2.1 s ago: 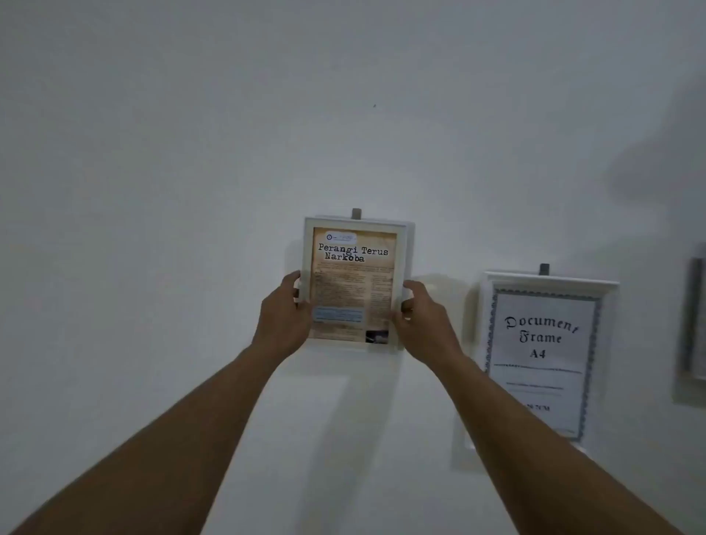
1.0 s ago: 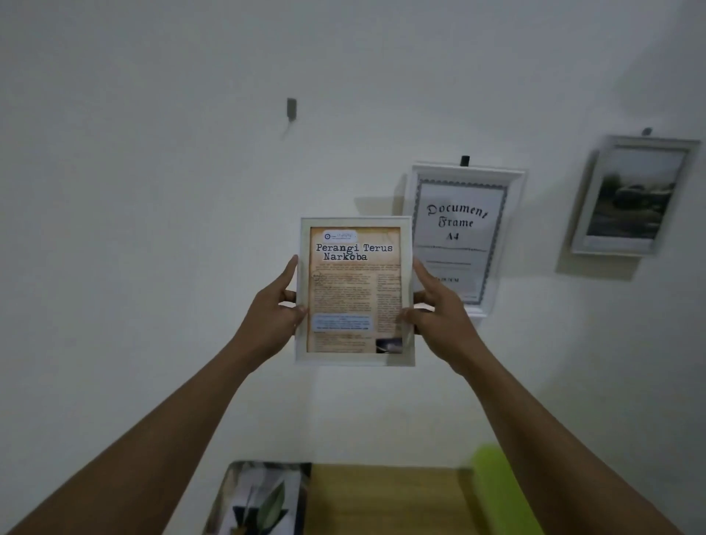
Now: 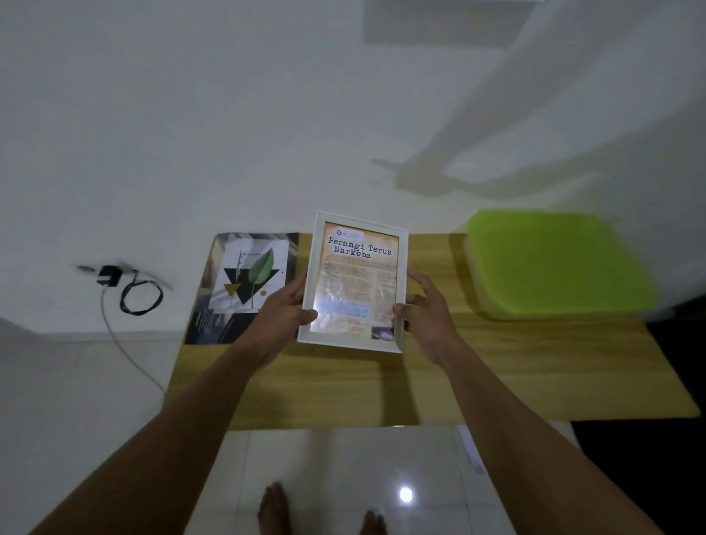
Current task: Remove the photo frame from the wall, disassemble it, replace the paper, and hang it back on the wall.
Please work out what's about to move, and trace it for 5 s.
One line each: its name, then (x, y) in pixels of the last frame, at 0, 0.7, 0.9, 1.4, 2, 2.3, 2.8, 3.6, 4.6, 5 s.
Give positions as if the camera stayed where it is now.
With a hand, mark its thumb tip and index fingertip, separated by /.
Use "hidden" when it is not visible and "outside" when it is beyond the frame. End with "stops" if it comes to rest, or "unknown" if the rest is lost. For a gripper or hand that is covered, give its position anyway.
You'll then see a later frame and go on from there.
small white photo frame: (355, 283) (382, 281) (384, 291) (382, 310) (379, 321) stops
brown backing board: hidden hidden (381, 291) (382, 310) (378, 321) stops
left hand: (315, 318)/(319, 263) (376, 326)/(377, 281) (397, 322)/(386, 291) (357, 326)/(338, 292) (358, 331)/(343, 305) (356, 366)/(337, 307) (353, 371)/(337, 310) (356, 370)/(340, 303) stops
right hand: (398, 313)/(404, 274) (378, 261)/(394, 234) (410, 277)/(411, 242) (416, 306)/(423, 276) (419, 322)/(416, 299) (388, 359)/(387, 345) (390, 368)/(379, 364) (410, 319)/(416, 302) (416, 322)/(415, 301) (407, 306)/(412, 293)

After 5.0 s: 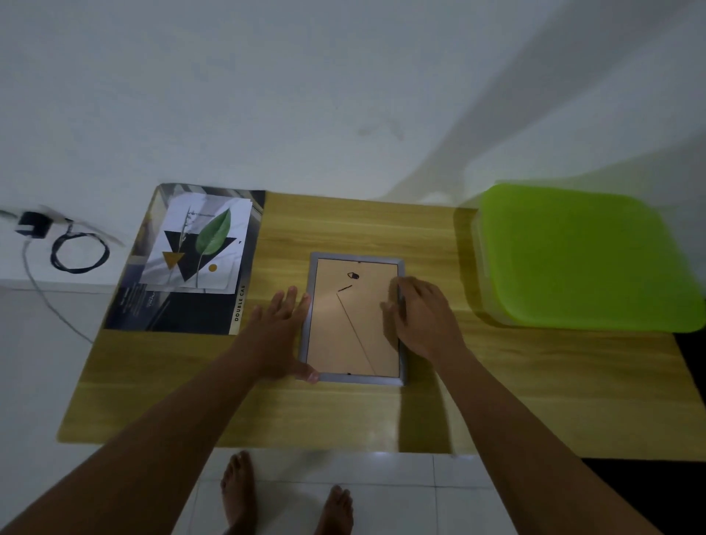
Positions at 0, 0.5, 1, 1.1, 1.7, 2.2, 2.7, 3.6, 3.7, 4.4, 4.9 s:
brown backing board: (354, 318) (354, 318) (354, 318) (354, 318) (354, 317) (353, 317) (376, 276) (424, 258) (426, 257) (434, 261) (434, 261)
"Perangi Terus Narkoba" article sheet: hidden hidden hidden hidden hidden hidden (346, 329) (346, 329) (346, 329) (329, 319) (333, 317)
left hand: (319, 377)/(307, 290) (320, 375)/(306, 288) (320, 374)/(305, 287) (320, 373)/(305, 286) (312, 381)/(307, 289) (303, 379)/(305, 290) (312, 372)/(307, 288) (304, 367)/(298, 284) (305, 367)/(298, 284) (310, 358)/(299, 284) (312, 306)/(308, 286)
right hand: (391, 302)/(400, 284) (358, 262)/(363, 258) (361, 256)/(361, 258) (361, 257)/(361, 259) (345, 325)/(367, 308) (354, 325)/(370, 319) (378, 289)/(397, 274) (408, 269)/(431, 249) (413, 268)/(435, 247) (349, 328)/(364, 275) (351, 321)/(360, 281)

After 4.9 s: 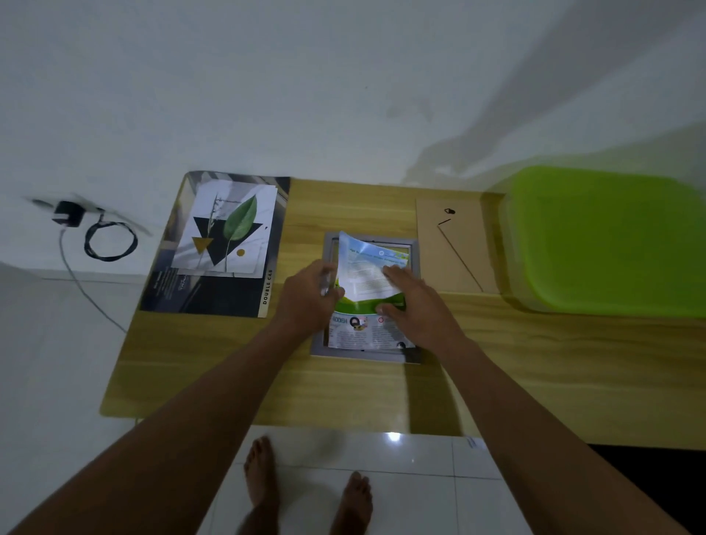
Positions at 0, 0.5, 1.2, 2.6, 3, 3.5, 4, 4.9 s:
"Perangi Terus Narkoba" article sheet: (370, 293) (376, 273) (412, 297) (503, 371) stops
left hand: (340, 289)/(335, 270) (334, 264)/(341, 240) (362, 297)/(340, 258) (489, 389)/(479, 340) (484, 357)/(472, 320) (262, 272)/(250, 256) (205, 255)/(195, 232) (192, 226)/(168, 203)
right hand: (378, 305)/(386, 265) (333, 321)/(358, 278) (442, 340)/(460, 286) (533, 404)/(545, 359) (532, 378)/(534, 340) (332, 271)/(341, 248) (235, 252)/(253, 234) (229, 244)/(232, 220)

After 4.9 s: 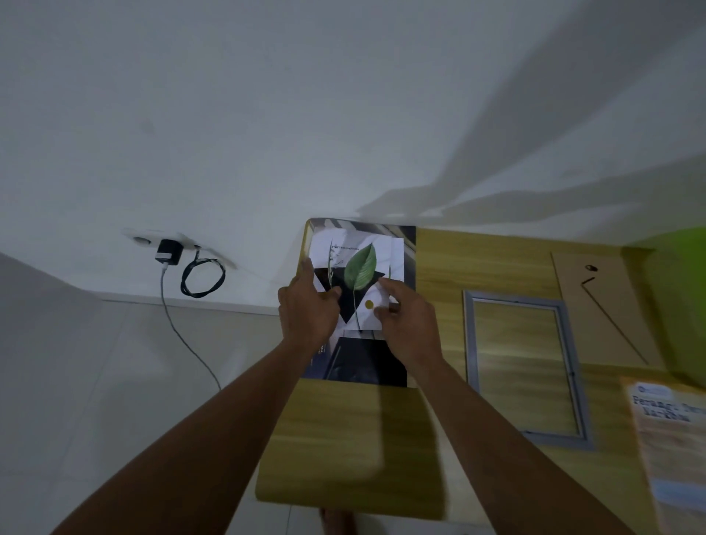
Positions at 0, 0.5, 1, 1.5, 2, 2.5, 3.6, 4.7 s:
brown backing board: (606, 309) (606, 309) (606, 309) (606, 309) (606, 309) (606, 309) (600, 306) (598, 290)
leaf and triangle art print: (356, 282) (361, 287) (392, 257) (468, 280) (516, 369) (527, 372) (520, 364) (520, 364)
left hand: (338, 287)/(309, 259) (334, 277)/(317, 258) (382, 251)/(400, 224) (441, 294)/(426, 293) (497, 355)/(481, 317) (508, 371)/(486, 335) (470, 366)/(468, 326) (465, 361)/(472, 321)
right hand: (378, 307)/(379, 280) (398, 311)/(399, 279) (371, 304)/(388, 256) (521, 320)/(536, 292) (571, 385)/(572, 359) (577, 390)/(581, 367) (607, 325)/(629, 303) (620, 290)/(642, 288)

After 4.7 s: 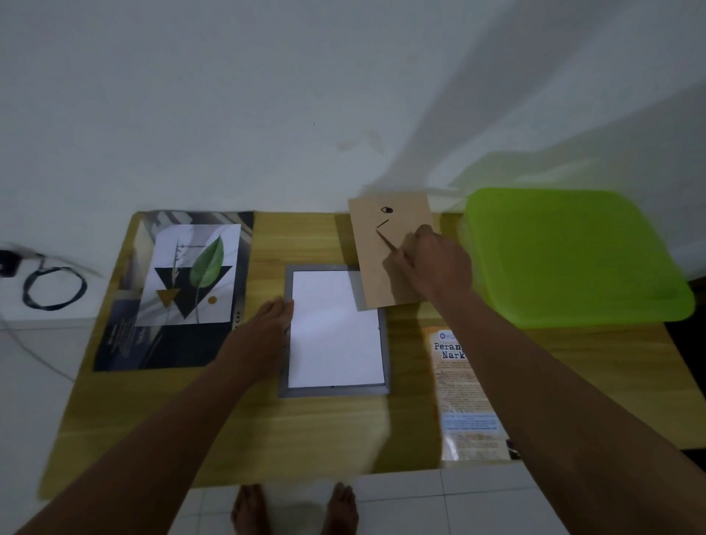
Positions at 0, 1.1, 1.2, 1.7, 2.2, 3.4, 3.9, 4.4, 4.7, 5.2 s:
brown backing board: (396, 250) (334, 327) (334, 328) (334, 327) (329, 325) (334, 327) stops
right hand: (401, 247)/(421, 244) (333, 330)/(356, 321) (336, 329)/(356, 322) (332, 327)/(354, 324) (329, 327)/(352, 321) (315, 355)/(349, 304) (324, 345)/(351, 310) (326, 345)/(351, 314) (328, 349)/(336, 318) (325, 381)/(338, 327)

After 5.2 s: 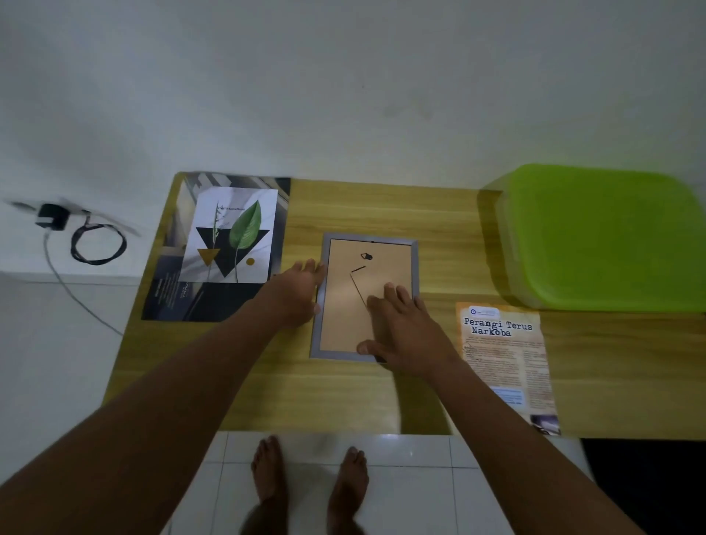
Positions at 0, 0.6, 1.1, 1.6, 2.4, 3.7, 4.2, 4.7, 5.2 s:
small white photo frame: (367, 296) (366, 295) (367, 296) (367, 296) (368, 296) (367, 296) (366, 297) (368, 284) (406, 254)
brown backing board: (367, 296) (368, 295) (367, 296) (367, 296) (367, 296) (367, 296) (366, 297) (369, 285) (414, 262)
left hand: (316, 303)/(322, 258) (318, 305)/(321, 259) (320, 305)/(322, 258) (319, 306)/(322, 258) (319, 304)/(323, 257) (317, 303)/(322, 257) (321, 306)/(317, 294) (332, 308)/(314, 260) (386, 300)/(392, 230)
right hand: (358, 345)/(371, 295) (363, 328)/(386, 285) (391, 320)/(413, 293) (389, 326)/(416, 299) (396, 302)/(411, 292) (369, 268)/(376, 245) (400, 304)/(412, 289) (405, 292)/(423, 266) (393, 205)/(424, 184)

